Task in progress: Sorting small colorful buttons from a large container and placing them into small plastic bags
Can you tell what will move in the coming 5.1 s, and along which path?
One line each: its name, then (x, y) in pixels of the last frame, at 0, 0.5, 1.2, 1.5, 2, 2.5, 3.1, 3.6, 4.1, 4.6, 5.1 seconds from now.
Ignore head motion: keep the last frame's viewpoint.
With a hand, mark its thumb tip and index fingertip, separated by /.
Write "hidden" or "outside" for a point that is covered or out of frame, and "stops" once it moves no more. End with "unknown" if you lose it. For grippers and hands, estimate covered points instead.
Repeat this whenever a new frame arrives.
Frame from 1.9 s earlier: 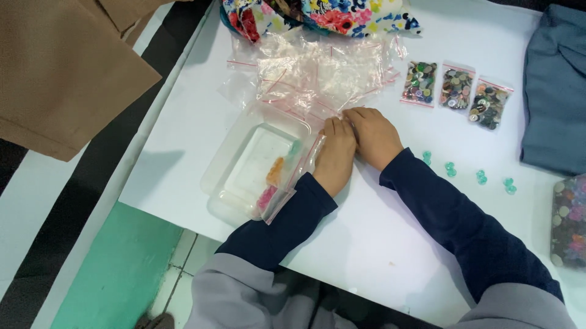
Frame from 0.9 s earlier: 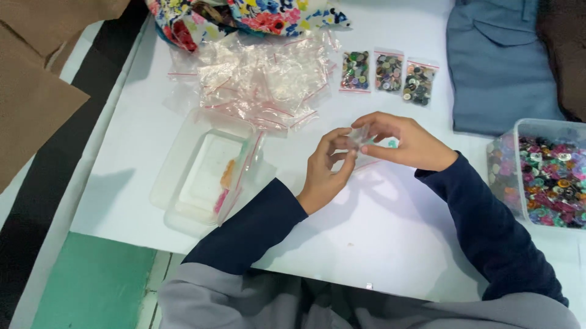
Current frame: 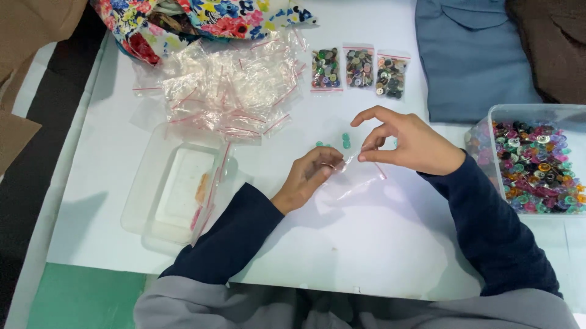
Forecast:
clear zip bag with red seal: (353, 177) (335, 167) (330, 173) (329, 172) (327, 166) (329, 161) (326, 160) (326, 158) (323, 156) (323, 158) (322, 160)
left hand: (331, 168)/(341, 154) (338, 163)/(333, 157) (316, 140)/(346, 149) (320, 140)/(348, 150) (322, 139)/(346, 149) (326, 145)/(345, 147) (327, 146)/(343, 138) (328, 146)/(340, 136) (322, 136)/(340, 138) (318, 131)/(341, 145) (314, 134)/(343, 144)
right hand: (359, 159)/(353, 129) (354, 146)/(344, 123) (346, 148)/(339, 147) (342, 144)/(336, 137) (338, 142)/(339, 134) (341, 143)/(342, 142) (340, 141)/(337, 143) (340, 142)/(339, 140) (343, 155)/(338, 145) (345, 159)/(328, 139) (344, 161)/(326, 146)

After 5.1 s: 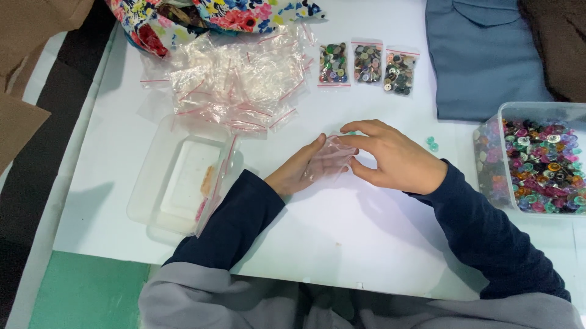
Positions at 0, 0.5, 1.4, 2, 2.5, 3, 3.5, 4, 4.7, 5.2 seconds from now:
clear zip bag with red seal: (330, 159) (324, 156) (311, 143) (331, 157) (315, 139) (330, 157) (317, 141) (347, 159) (366, 144) (370, 150)
small bunch of teal buttons: hidden hidden hidden (323, 176) (312, 162) (317, 177) hidden hidden hidden hidden
small bunch of teal buttons: (376, 139) (376, 139) (376, 139) (376, 139) (376, 139) (376, 139) (376, 139) (395, 126) hidden hidden
small bunch of teal buttons: hidden hidden (405, 139) (405, 139) (405, 139) (405, 139) (405, 139) (405, 139) (405, 139) (410, 115)
left hand: (322, 132)/(351, 143) (311, 122)/(342, 136) (294, 116)/(324, 120) (321, 135)/(342, 141) (293, 113)/(322, 117) (320, 133)/(345, 141) (297, 113)/(329, 116) (338, 132)/(365, 142) (352, 116)/(380, 122) (360, 122)/(384, 129)
right hand: (352, 160)/(335, 144) (368, 133)/(356, 116) (338, 135)/(332, 130) (341, 134)/(334, 131) (351, 145)/(345, 140) (348, 135)/(338, 120) (371, 141)/(369, 127) (395, 134)/(390, 119) (409, 143)/(409, 132) (408, 120)/(405, 106)

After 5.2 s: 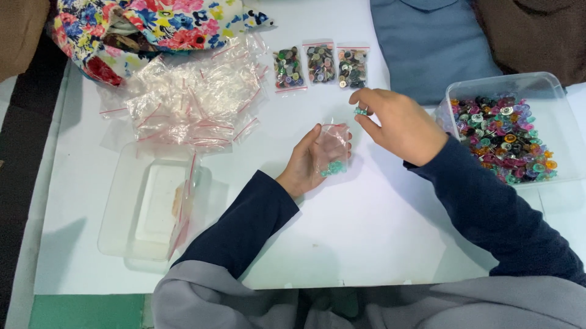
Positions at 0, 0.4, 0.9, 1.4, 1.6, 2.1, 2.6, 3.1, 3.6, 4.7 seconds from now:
clear zip bag with red seal: (333, 150) (337, 154) (336, 152) (341, 160) (341, 158) (328, 139) (353, 120) (355, 125) (356, 124) (364, 130)
left hand: (318, 124)/(344, 127) (326, 129)/(349, 134) (319, 122)/(348, 130) (333, 134)/(353, 144) (330, 133)/(353, 141) (305, 115)/(341, 117) (345, 146)/(341, 135) (348, 158)/(342, 138) (347, 151)/(341, 135) (352, 156)/(348, 134)
right hand: (360, 117)/(355, 103) (351, 125)/(343, 117) (387, 145)/(383, 142) (353, 141)/(343, 134) (353, 136)/(343, 130) (333, 158)/(331, 147) (348, 136)/(347, 128) (349, 142)/(350, 129) (349, 141)/(349, 127) (355, 149)/(350, 128)

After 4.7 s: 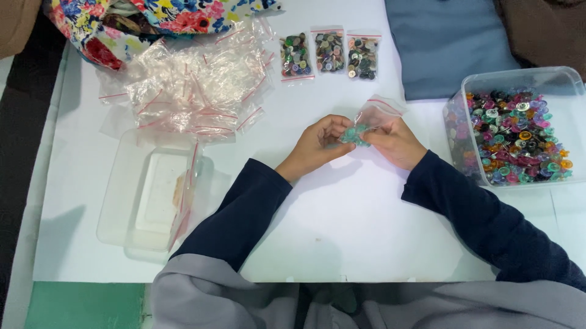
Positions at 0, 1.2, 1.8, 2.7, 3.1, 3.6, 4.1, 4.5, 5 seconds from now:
clear zip bag with red seal: (370, 122) (372, 122) (371, 116) (359, 115) (356, 117) (355, 123) (369, 120) (368, 123) (360, 117)
left hand: (356, 148)/(353, 125) (351, 139)/(348, 123) (349, 133)/(348, 119) (353, 137)/(347, 135) (354, 148)/(346, 140) (352, 149)/(344, 145) (357, 143)/(350, 137) (356, 142)/(352, 136) (346, 135)/(346, 131)
right hand: (359, 141)/(355, 120) (357, 140)/(355, 123) (359, 134)/(355, 120) (358, 127)/(355, 122) (357, 129)/(353, 123) (351, 140)/(349, 133) (358, 131)/(353, 127) (360, 136)/(356, 120) (365, 130)/(361, 116)

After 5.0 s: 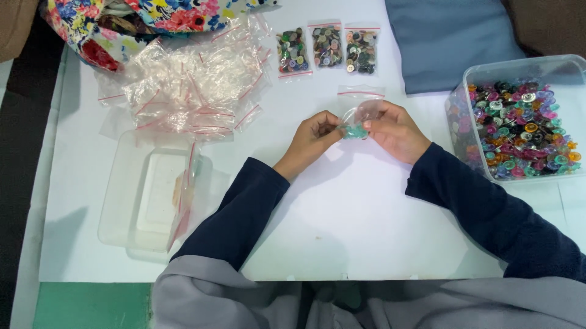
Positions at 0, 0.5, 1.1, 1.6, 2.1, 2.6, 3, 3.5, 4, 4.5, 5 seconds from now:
clear zip bag with red seal: (358, 112) (352, 113) (349, 115) (352, 111) (355, 112) (356, 113) (353, 119) (345, 134) (346, 143) (342, 146) (334, 148)
left hand: (344, 131)/(344, 127) (355, 145)/(352, 128) (356, 143)/(349, 140) (349, 136)/(348, 128) (346, 131)/(346, 128) (347, 127)/(350, 121) (343, 131)/(346, 118) (335, 121)/(341, 129) (336, 120)/(338, 135) (334, 121)/(337, 138) (317, 125)/(323, 144)
right hand: (363, 126)/(359, 111) (360, 122)/(356, 115) (354, 130)/(352, 127) (358, 128)/(358, 105) (357, 128)/(359, 110) (357, 131)/(357, 112) (357, 136)/(355, 115) (350, 138)/(345, 125) (360, 120)/(351, 137) (356, 120)/(348, 142) (347, 125)/(345, 143)

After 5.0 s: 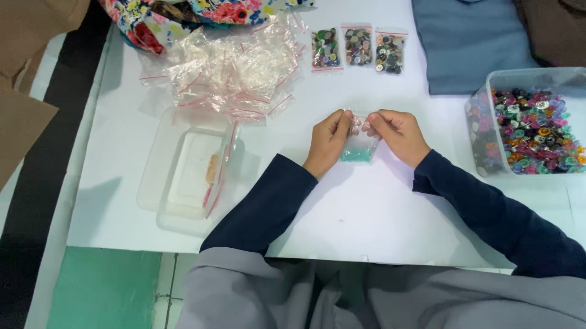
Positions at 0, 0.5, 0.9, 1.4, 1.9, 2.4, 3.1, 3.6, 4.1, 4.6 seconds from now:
clear zip bag with red seal: (360, 137) (296, 145) (176, 186) (123, 181) (139, 188) (137, 189) (133, 193) stops
left hand: (346, 113)/(350, 132) (294, 138)/(297, 135) (181, 179)/(169, 169) (109, 177)/(113, 175) (135, 197)/(118, 187) (142, 194)/(128, 188) (133, 204)/(103, 200) (193, 181)/(202, 158) (205, 171)/(220, 159) (212, 182)/(217, 165)
right hand: (372, 116)/(370, 133) (309, 128)/(307, 145) (197, 181)/(174, 167) (148, 171)/(145, 166) (158, 173)/(149, 165) (179, 147)/(173, 136) (224, 122)/(213, 129) (256, 126)/(220, 130) (242, 152)/(221, 133) (249, 155)/(224, 134)

